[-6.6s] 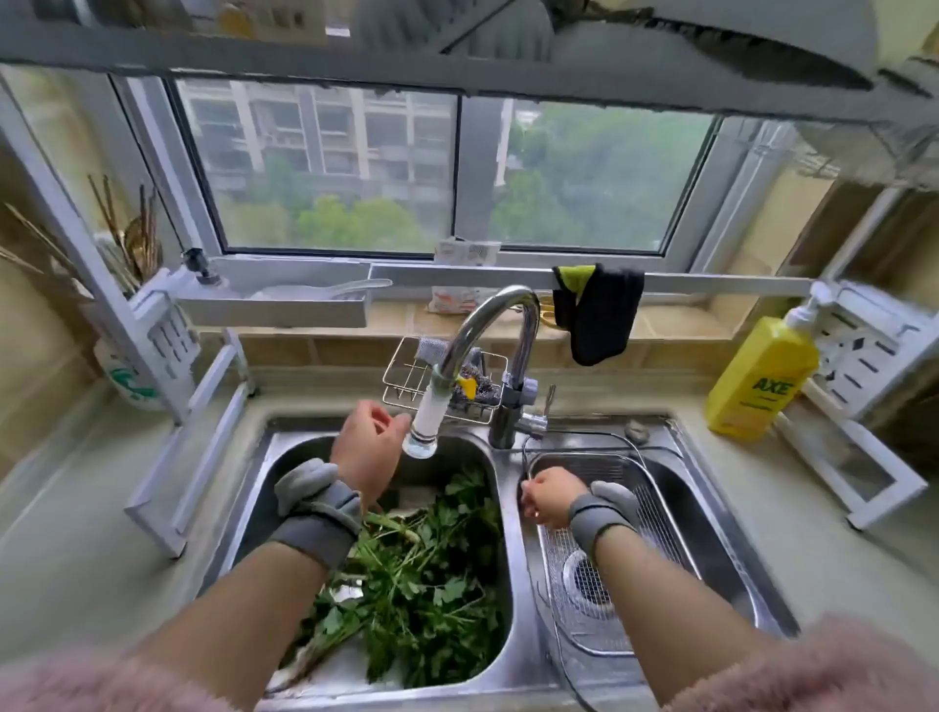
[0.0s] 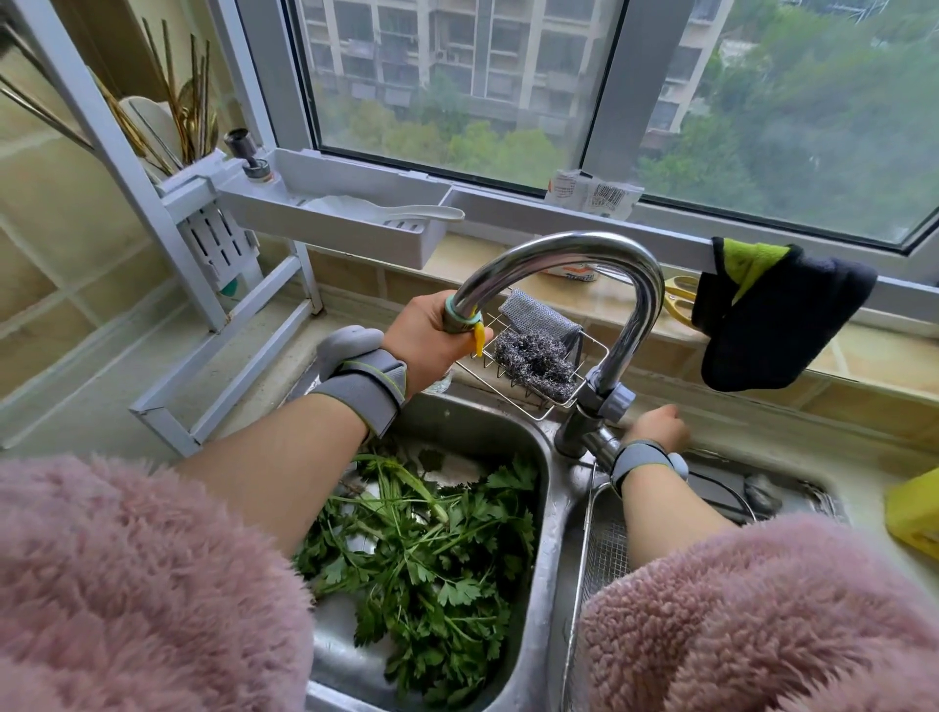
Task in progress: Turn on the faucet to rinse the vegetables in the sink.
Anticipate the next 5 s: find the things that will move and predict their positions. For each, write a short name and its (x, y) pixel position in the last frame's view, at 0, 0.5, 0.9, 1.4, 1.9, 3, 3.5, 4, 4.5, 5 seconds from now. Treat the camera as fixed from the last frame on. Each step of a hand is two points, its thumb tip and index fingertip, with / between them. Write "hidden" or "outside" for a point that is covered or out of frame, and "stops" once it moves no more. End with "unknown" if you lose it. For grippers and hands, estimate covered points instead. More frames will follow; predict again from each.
chrome faucet spout with white nozzle: (514, 264) (516, 267) (516, 264) (521, 281) (532, 297) stops
chrome faucet lever: (622, 430) (631, 429) (639, 428) (649, 427) stops
thin leafy celery stalk: hidden hidden hidden hidden hidden (324, 510) (415, 482) (442, 459) (458, 452) (445, 457)
left hand: (488, 331)/(475, 331) (492, 331)/(478, 331) (489, 333)/(476, 332) (474, 385)/(485, 334) (454, 448)/(451, 449) (304, 429)/(322, 437) (329, 425)/(339, 431) (410, 455)/(419, 449) (427, 441)/(437, 434) (445, 439)/(442, 444)

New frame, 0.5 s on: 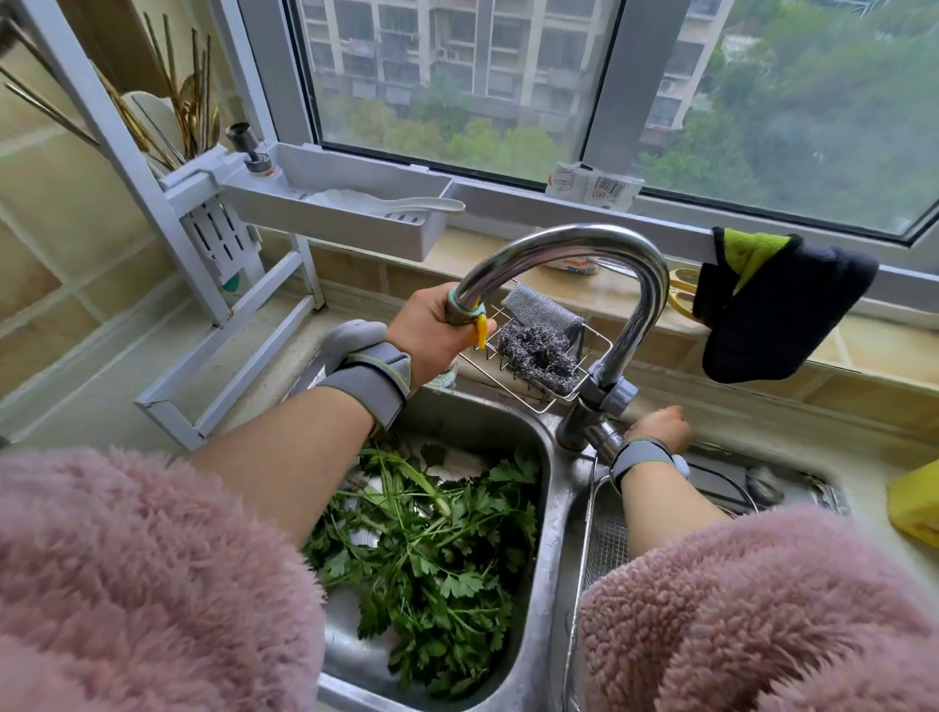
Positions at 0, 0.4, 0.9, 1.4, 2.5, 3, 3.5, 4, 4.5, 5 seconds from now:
chrome faucet spout with white nozzle: (516, 257) (516, 254) (521, 271) (533, 286) stops
thin leafy celery stalk: hidden hidden hidden hidden (328, 504) (418, 473) (444, 451) (460, 444) (447, 449) (443, 457)
left hand: (493, 322)/(479, 322) (490, 325)/(477, 323) (475, 377)/(486, 326) (456, 439)/(453, 440) (307, 423)/(325, 431) (332, 418)/(341, 423) (412, 447)/(421, 442) (429, 433)/(439, 427) (447, 431)/(444, 436) (456, 426)/(460, 426)

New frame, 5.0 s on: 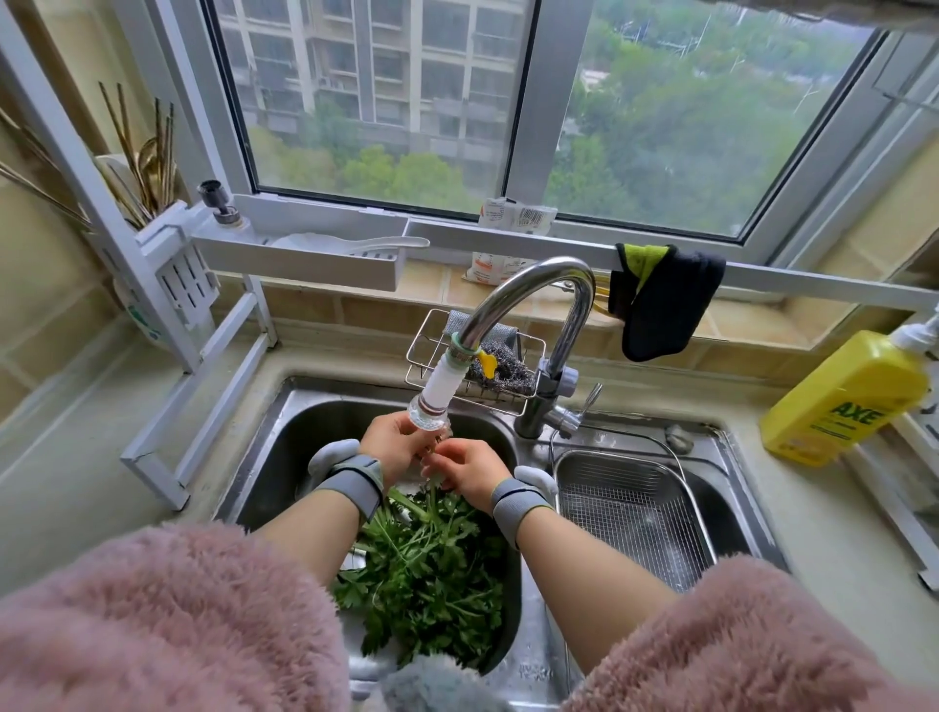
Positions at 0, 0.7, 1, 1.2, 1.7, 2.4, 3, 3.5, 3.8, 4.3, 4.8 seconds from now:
thin leafy celery stalk: (433, 458) (436, 459) (427, 440) (422, 424) (420, 387) (412, 391) (433, 466) (440, 459) (443, 463) (468, 449) (590, 455)
left hand: (441, 428)/(444, 428) (434, 424)/(438, 421) (381, 367)/(386, 368) (357, 325)/(363, 325) (345, 325)/(344, 322) (344, 331)/(343, 325) (426, 444)/(432, 445) (433, 444)/(434, 440) (412, 453)/(412, 451) (420, 476)/(422, 475) (515, 484)/(516, 486)
right hand: (426, 455)/(422, 465) (435, 461)/(433, 480) (427, 449)/(425, 462) (434, 459)/(431, 467) (440, 446)/(439, 453) (435, 453)/(431, 460) (447, 485)/(439, 465) (434, 463)/(435, 475) (434, 456)/(434, 460) (462, 432)/(459, 432) (609, 381)/(595, 383)

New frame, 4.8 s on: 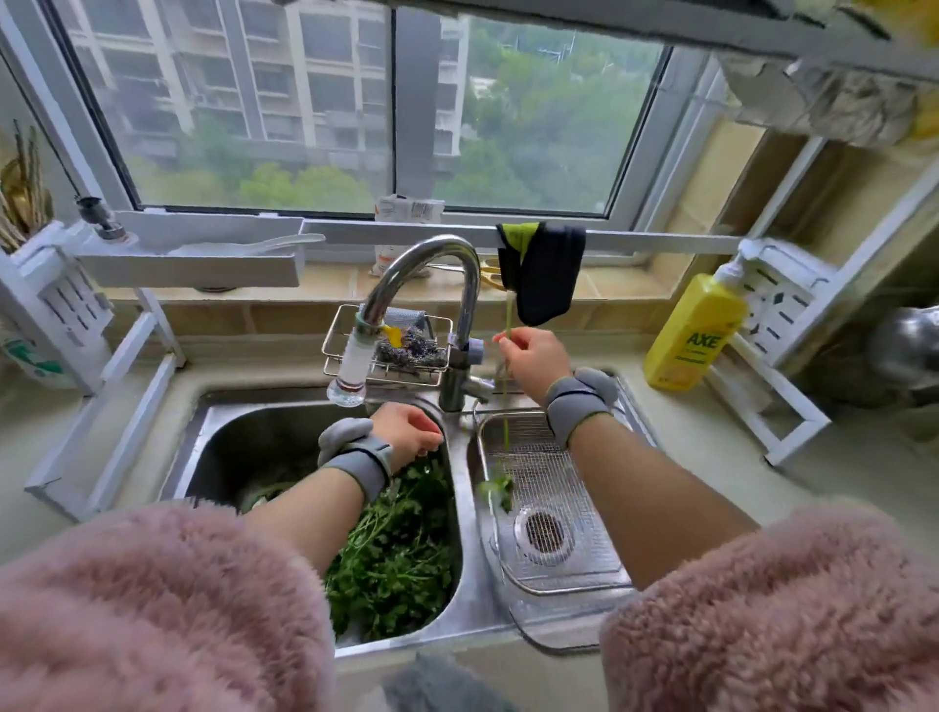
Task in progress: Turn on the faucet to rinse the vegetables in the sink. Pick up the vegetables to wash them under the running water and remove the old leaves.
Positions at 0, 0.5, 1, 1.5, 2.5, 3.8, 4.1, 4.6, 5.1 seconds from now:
thin leafy celery stalk: (506, 411) (545, 525) stops
celery plant with root: (374, 531) (374, 531) (374, 531) (329, 515) (286, 506) (367, 511) (351, 506) (353, 508) (339, 521)
left hand: (439, 441)/(439, 441) (424, 496)/(425, 499) (244, 567)/(244, 567) (225, 527)/(235, 526) (176, 471)/(191, 468) (318, 482)/(312, 476) (328, 512)/(324, 498) (327, 501)/(328, 498) (270, 425)/(262, 443)
right hand: (503, 336)/(494, 342) (491, 444)/(494, 455) (338, 583)/(349, 593) (291, 556)/(298, 548) (285, 522)/(283, 514) (353, 493)/(348, 487) (355, 497)/(325, 490) (358, 492)/(330, 484) (335, 523)/(345, 525)

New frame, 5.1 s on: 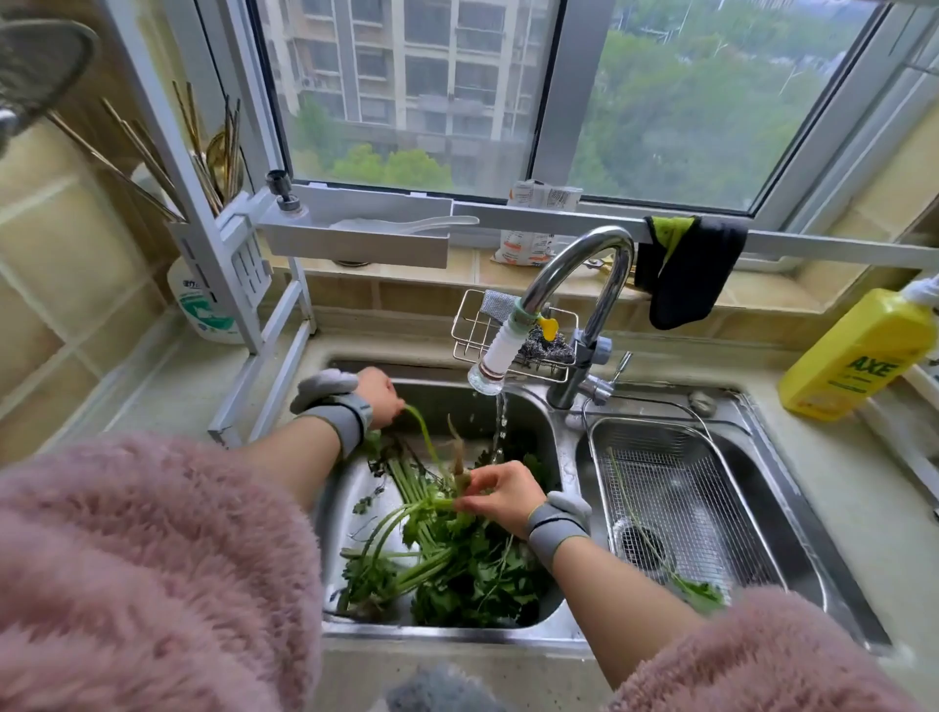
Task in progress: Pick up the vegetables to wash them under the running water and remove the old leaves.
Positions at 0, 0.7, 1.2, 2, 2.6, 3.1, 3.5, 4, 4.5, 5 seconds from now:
chrome faucet spout with white nozzle: (555, 273) (555, 273) (555, 273) (542, 264) (535, 262) (547, 271) stops
celery plant with root: (445, 502) (450, 459) (423, 435) (400, 447) (395, 450) (421, 497) (440, 498) (428, 489) (406, 495) (416, 482)
slender torn celery stalk: hidden hidden hidden hidden hidden hidden hidden (471, 478) (499, 453) (514, 445)
left hand: (400, 402)/(391, 418) (463, 455)/(460, 458) (434, 420)/(432, 426) (415, 431)/(408, 438) (408, 433)/(406, 433) (428, 516)/(429, 511) (459, 496)/(451, 497) (447, 477)/(439, 478) (427, 473)/(416, 479) (432, 456)/(427, 454)
right hand: (453, 506)/(462, 510) (471, 419)/(467, 416) (477, 509)/(459, 502) (477, 370)/(486, 361) (482, 364)/(489, 357) (458, 451)/(449, 443) (452, 455)/(456, 455) (466, 435)/(462, 440) (477, 429)/(476, 438) (490, 392)/(489, 410)

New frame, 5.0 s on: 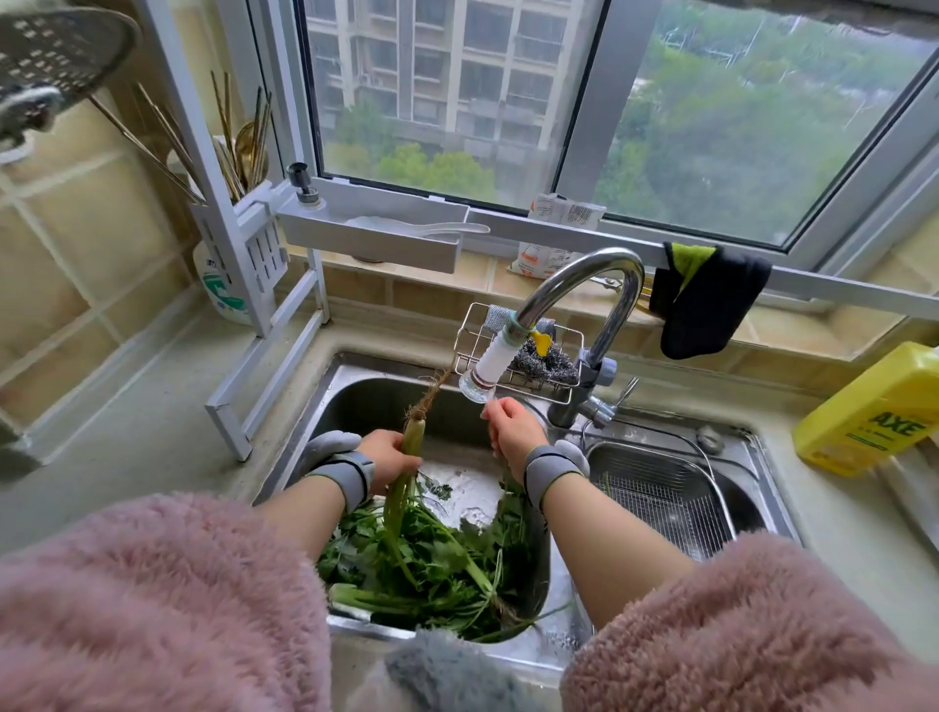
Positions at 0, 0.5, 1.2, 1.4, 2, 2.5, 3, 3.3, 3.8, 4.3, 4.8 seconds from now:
celery plant with root: (401, 482) (400, 474) (418, 470) (427, 470) (396, 448) (378, 442) (420, 462) (423, 472) (451, 483) (442, 482) (484, 503)
slender torn celery stalk: (503, 458) (497, 455) (495, 447) (499, 448) (480, 432) (456, 387) (476, 452) (511, 455) (495, 468) (498, 478) (529, 512)
left hand: (420, 457)/(416, 455) (413, 449)/(414, 443) (441, 435)/(440, 435) (454, 431)/(452, 435) (418, 377)/(420, 380) (388, 362)/(390, 365) (467, 428)/(463, 427) (444, 454)/(442, 436) (465, 471)/(455, 463) (446, 458)/(442, 457) (448, 446)/(448, 451)
right hand: (486, 401)/(482, 420) (480, 410)/(474, 418) (479, 423)/(465, 411) (482, 411)/(483, 416) (484, 446)/(482, 457) (477, 435)/(472, 432) (460, 454)/(456, 447) (503, 440)/(489, 432) (457, 437)/(457, 434) (454, 440)/(451, 448) (493, 461)/(498, 474)

